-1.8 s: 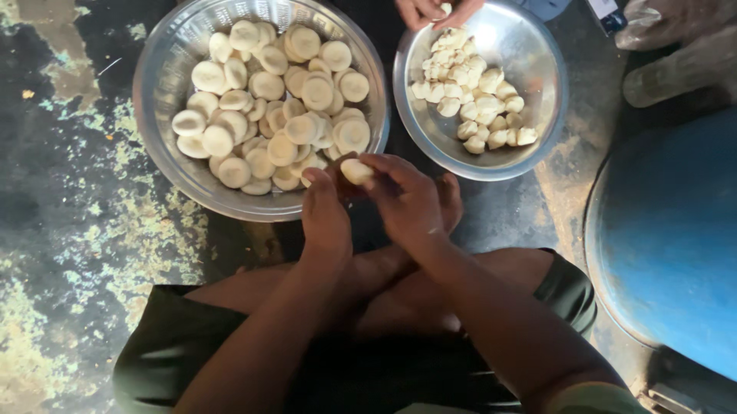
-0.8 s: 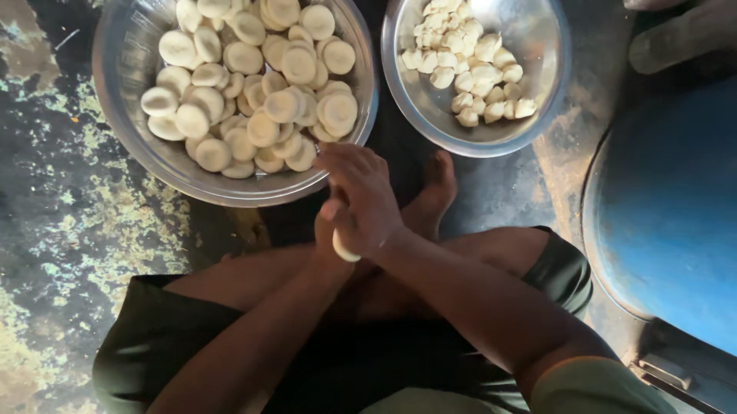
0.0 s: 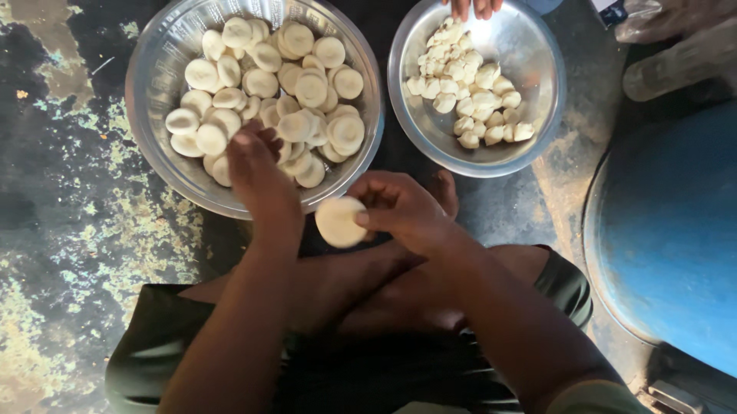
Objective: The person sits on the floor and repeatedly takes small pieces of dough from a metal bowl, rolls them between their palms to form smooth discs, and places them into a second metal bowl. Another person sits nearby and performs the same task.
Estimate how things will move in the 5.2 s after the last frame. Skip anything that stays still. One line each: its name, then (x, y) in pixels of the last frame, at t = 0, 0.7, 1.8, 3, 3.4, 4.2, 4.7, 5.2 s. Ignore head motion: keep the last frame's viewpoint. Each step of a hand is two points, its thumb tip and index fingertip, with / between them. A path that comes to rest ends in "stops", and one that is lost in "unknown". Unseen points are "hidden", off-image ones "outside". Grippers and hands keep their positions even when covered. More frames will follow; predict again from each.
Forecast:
pale dough piece: hidden hidden (333, 212) (361, 220) (361, 220) (362, 237) (372, 232) (377, 219)
left hand: (243, 137)/(263, 124) (262, 127)/(279, 127) (286, 158)/(360, 138) (360, 189)/(357, 134) (347, 186)/(337, 144) (372, 191)/(326, 141) (370, 199)/(325, 155) (344, 191)/(334, 146)
right hand: (360, 217)/(351, 206) (470, 131)/(474, 125) (337, 219)/(355, 206) (378, 204)/(376, 133) (399, 184)/(388, 132) (399, 191)/(368, 155) (408, 200)/(365, 142) (424, 180)/(365, 151)

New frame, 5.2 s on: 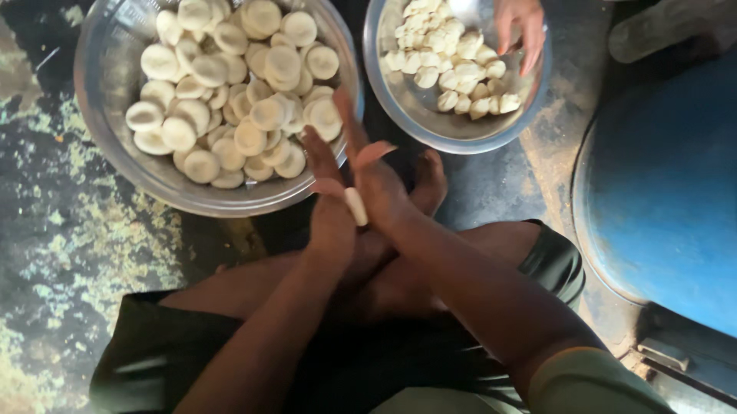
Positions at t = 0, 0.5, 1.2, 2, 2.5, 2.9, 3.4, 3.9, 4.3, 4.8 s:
pale dough piece: (356, 207) (343, 217) (336, 151) (342, 244) (343, 236) (314, 205) (271, 152) (226, 97) stops
pale dough piece: (509, 103) (509, 103) (509, 103) (509, 103) (509, 103) (509, 103) (509, 103) (477, 105) (429, 132) (299, 207)
left hand: (317, 180)/(305, 132) (294, 162)/(293, 116) (268, 153)/(314, 135) (334, 191)/(362, 166) (336, 179)/(353, 165) (252, 141)/(273, 129) (147, 131)/(186, 117) (212, 119)/(236, 118) (239, 118)/(258, 118) (281, 134)/(344, 122)
right hand: (402, 162)/(339, 135) (380, 154)/(335, 118) (333, 170)/(334, 141) (319, 218)/(309, 168) (325, 197)/(323, 143) (324, 205)/(318, 189) (315, 175)/(313, 164) (476, 107)/(478, 89) (473, 117)/(483, 100) (347, 191)/(350, 176)

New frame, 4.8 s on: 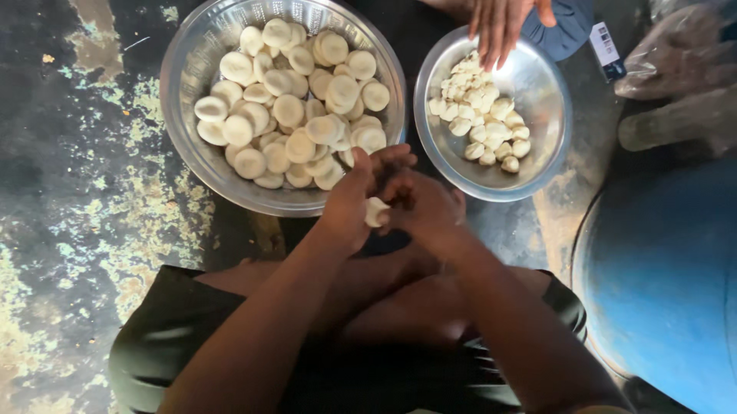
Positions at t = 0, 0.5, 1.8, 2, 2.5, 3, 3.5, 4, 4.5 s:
pale dough piece: (375, 212) (383, 201) (482, 232) (507, 240) (483, 231) (463, 249) (492, 239) (484, 229) (422, 202)
left hand: (347, 149)/(397, 151) (330, 158)/(388, 152) (389, 205)/(377, 161) (396, 199)/(401, 155) (390, 191)/(404, 153) (393, 196)/(384, 157) (419, 214)/(375, 157) (382, 195)/(381, 154) (349, 177)/(396, 187)
right hand: (384, 213)/(389, 200) (362, 208)/(369, 205) (400, 229)/(408, 154) (435, 216)/(412, 149) (477, 206)/(423, 148) (436, 213)/(400, 150) (430, 216)/(392, 157) (431, 191)/(394, 147) (418, 184)/(427, 145)

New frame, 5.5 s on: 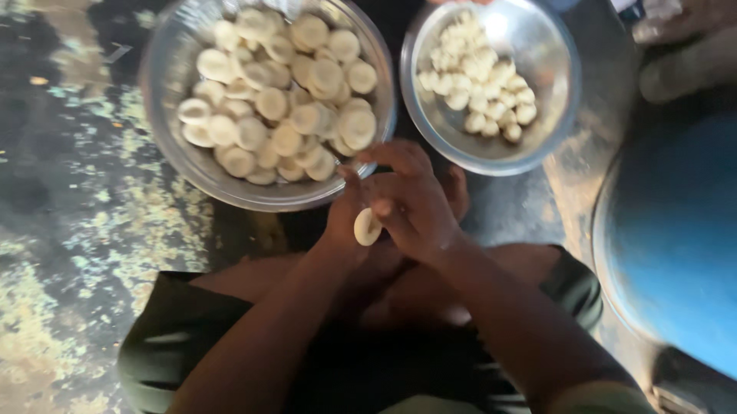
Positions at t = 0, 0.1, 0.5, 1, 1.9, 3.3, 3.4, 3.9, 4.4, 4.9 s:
pale dough piece: (367, 227) (380, 237) (365, 236) (336, 200) hidden (274, 100) stops
pale dough piece: (489, 128) (489, 128) (489, 128) (489, 128) hidden (350, 192) (356, 191) (377, 191) (390, 196) (386, 219)
left hand: (343, 173)/(385, 173) (368, 189)/(401, 182) (369, 195)/(382, 184) (316, 137)/(331, 138) (254, 96)/(268, 105) (304, 136)/(375, 114) (317, 141)/(378, 121) (338, 158)/(380, 122) (349, 171)/(393, 126) (390, 180)/(393, 125)
right hand: (364, 212)/(359, 186) (366, 208)/(365, 175) (369, 186)/(372, 144) (358, 195)/(351, 184) (495, 103)/(502, 94) (352, 202)/(368, 183) (359, 196)/(367, 184) (379, 160)/(385, 130) (387, 169)/(420, 101) (402, 187)/(419, 118)

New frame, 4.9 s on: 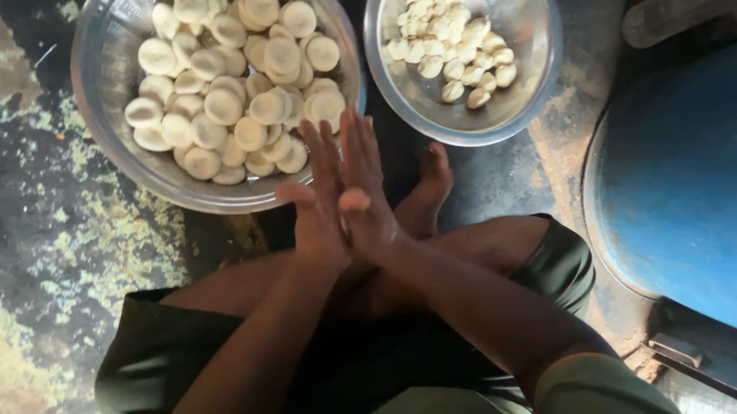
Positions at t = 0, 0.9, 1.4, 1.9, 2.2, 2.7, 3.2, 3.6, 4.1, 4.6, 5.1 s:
pale dough piece: (344, 225) (344, 233) (350, 215) (345, 183) (319, 162) (299, 202) (312, 259) (330, 243) (299, 234) (142, 87) (142, 87)
left hand: (337, 187)/(339, 125) (329, 184)/(305, 131) (334, 186)/(300, 129) (295, 161)/(354, 159) (277, 161)/(322, 150) (239, 165)/(289, 141) (299, 221)/(299, 158) (344, 187)/(346, 170) (113, 150)/(140, 132) (134, 122)/(164, 115) (198, 114)/(212, 113)
right hand: (353, 193)/(363, 114) (363, 192)/(341, 117) (383, 159)/(343, 105) (404, 135)/(373, 83) (331, 183)/(325, 151) (307, 232)/(299, 205) (287, 245)/(281, 182) (309, 204)/(304, 155) (317, 231)/(306, 215) (389, 114)/(396, 102) (441, 98)/(451, 86)

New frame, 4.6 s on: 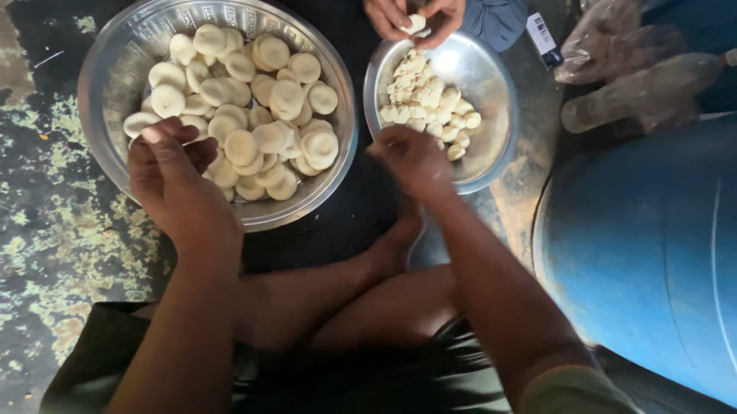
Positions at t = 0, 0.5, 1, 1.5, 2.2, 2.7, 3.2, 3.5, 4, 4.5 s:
pale dough piece: (422, 146) (422, 145) (384, 176) (297, 246) (334, 219) (351, 231) (350, 244) (349, 252) (361, 278) (327, 285)
left hand: (154, 131)/(180, 128) (213, 132)/(224, 132) (249, 138)/(263, 140) (255, 183)/(323, 149) (290, 183)/(321, 148) (312, 209)/(337, 157) (353, 225)/(314, 163) (322, 216)/(311, 176) (362, 236)/(340, 190) (299, 213)/(310, 167)
right hand: (381, 155)/(388, 144) (423, 146)/(432, 137) (433, 130)/(439, 129) (314, 243)/(328, 230) (348, 204)/(344, 177) (379, 199)/(379, 161) (374, 227)/(378, 150) (363, 245)/(352, 166) (387, 235)/(373, 169) (351, 236)/(315, 176)

